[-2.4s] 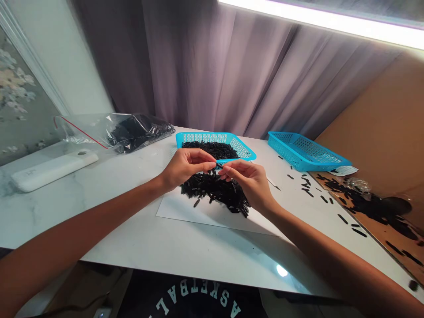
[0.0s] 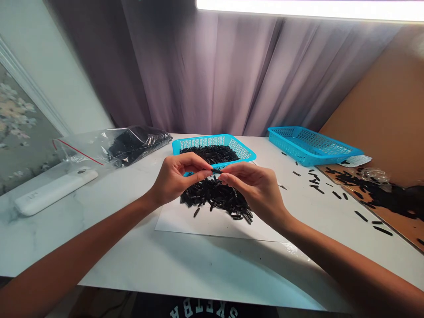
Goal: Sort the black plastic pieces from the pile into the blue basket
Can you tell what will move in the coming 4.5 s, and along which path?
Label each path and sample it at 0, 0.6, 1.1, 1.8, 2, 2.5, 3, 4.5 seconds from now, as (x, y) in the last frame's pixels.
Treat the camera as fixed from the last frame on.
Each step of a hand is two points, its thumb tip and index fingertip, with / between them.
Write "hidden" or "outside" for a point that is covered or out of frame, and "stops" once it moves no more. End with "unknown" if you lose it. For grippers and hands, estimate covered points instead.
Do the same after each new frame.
small black plastic piece: (216, 171) (216, 171) (207, 170) (214, 172) (215, 172) (215, 172) (215, 172) (212, 168)
left hand: (212, 174)/(211, 170) (214, 172)/(210, 169) (211, 165)/(206, 162) (216, 169)/(214, 166) (215, 169)/(214, 168) (216, 169)/(214, 169) (214, 168)/(214, 168) (210, 166)/(206, 161)
right hand: (219, 174)/(221, 176) (223, 168)/(222, 175) (205, 170)/(205, 169) (216, 175)/(216, 178) (216, 175)/(217, 177) (220, 170)/(217, 173) (220, 171)/(217, 171) (216, 171)/(216, 171)

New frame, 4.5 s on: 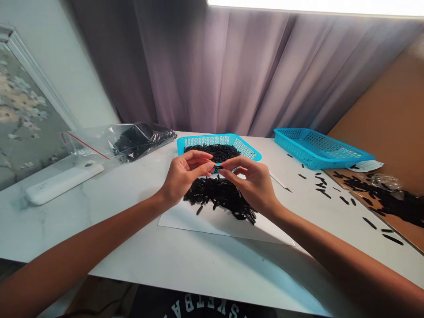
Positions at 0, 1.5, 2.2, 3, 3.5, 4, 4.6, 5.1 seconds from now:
pile of black plastic pieces: (219, 196) (219, 196) (219, 196) (219, 196) (219, 196) (218, 198) (223, 195) (224, 188)
right hand: (221, 170)/(221, 170) (219, 169)/(220, 173) (216, 149)/(214, 146) (181, 189)/(182, 180) (179, 200)/(175, 192) (199, 212)/(190, 203) (240, 236)/(230, 177) (221, 205)/(219, 179)

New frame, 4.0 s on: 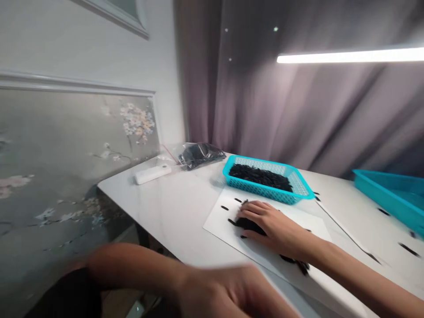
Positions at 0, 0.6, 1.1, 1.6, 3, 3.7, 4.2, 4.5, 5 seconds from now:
pile of black plastic pieces: (262, 230) (268, 229) (271, 221) (256, 219) (267, 226) stops
left hand: outside (251, 249)/(252, 196) (274, 245)/(276, 213) (256, 187)/(259, 192) (268, 197)/(263, 194) stops
right hand: (242, 232)/(234, 220) (287, 282)/(281, 210) (267, 236)/(268, 208) (251, 239)/(250, 201) (265, 199)/(267, 202) (268, 198)/(270, 203) (270, 198)/(270, 201) (270, 196)/(270, 204) (271, 197)/(270, 207)

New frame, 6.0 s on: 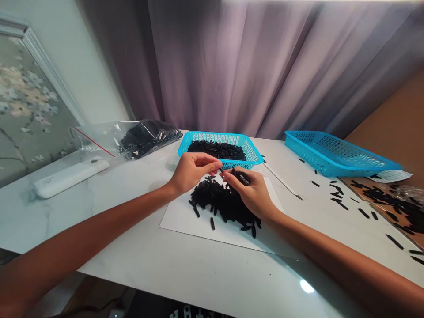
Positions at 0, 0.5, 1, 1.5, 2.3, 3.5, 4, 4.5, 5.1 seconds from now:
left hand: (224, 163)/(220, 164) (224, 171)/(223, 165) (221, 169)/(221, 169) (221, 170)/(218, 171) (220, 171)/(217, 174) (217, 178)/(218, 182) (211, 146)/(211, 147) (201, 223)/(212, 173) (225, 204)/(223, 192)
right hand: (225, 172)/(225, 181) (227, 172)/(226, 178) (228, 174)/(227, 177) (229, 171)/(228, 176) (230, 170)/(228, 182) (231, 164)/(233, 177) (218, 184)/(218, 185) (245, 160)/(223, 175) (226, 190)/(225, 185)

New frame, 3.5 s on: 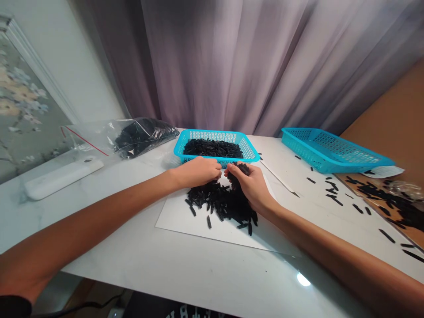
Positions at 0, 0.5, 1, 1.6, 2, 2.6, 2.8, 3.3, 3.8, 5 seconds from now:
handful of black plastic pieces: hidden hidden hidden hidden hidden (237, 176) (238, 176) (246, 170) (249, 165) (250, 164)
left hand: (213, 176)/(214, 180) (207, 145)/(207, 145) (197, 222)/(208, 171) (221, 203)/(220, 190) (219, 178)/(219, 184) (247, 175)/(252, 169) (238, 169)/(242, 163) (231, 163)/(238, 156) (232, 159)/(233, 152) (228, 157)/(230, 156)
right hand: (227, 163)/(229, 175) (214, 183)/(214, 184) (240, 158)/(218, 174) (222, 189)/(221, 184) (230, 173)/(226, 177) (230, 167)/(229, 170) (232, 167)/(228, 163) (238, 164)/(234, 154) (241, 158)/(231, 151) (241, 157)/(231, 151)

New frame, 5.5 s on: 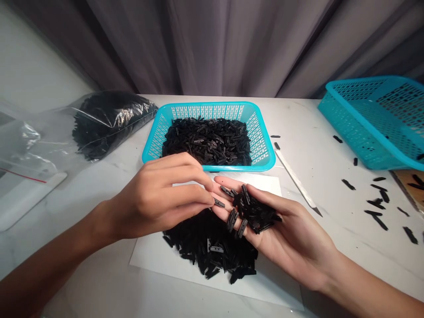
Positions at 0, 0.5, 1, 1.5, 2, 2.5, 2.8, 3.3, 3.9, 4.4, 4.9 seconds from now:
handful of black plastic pieces: (253, 212) (250, 216) (250, 216) (249, 215) (248, 218) (248, 216) (249, 216) (253, 216) (249, 218) (242, 225) (242, 225)
left hand: (212, 198)/(215, 204) (221, 199)/(227, 189) (212, 193)/(215, 194) (214, 191)/(214, 185) (218, 196)/(229, 190) (216, 196)/(219, 199) (214, 192)/(216, 191) (213, 186)/(216, 185) (222, 198)/(229, 193) (222, 207)/(222, 213) (224, 212)/(225, 215)
right hand: (241, 184)/(223, 180) (237, 189)/(222, 185) (235, 188)/(216, 185) (235, 189)/(216, 183) (233, 192)/(220, 187) (233, 192)/(217, 188) (233, 190)/(216, 184) (237, 187)/(216, 181) (233, 194)/(221, 191) (226, 201)/(220, 201) (227, 201)/(222, 201)

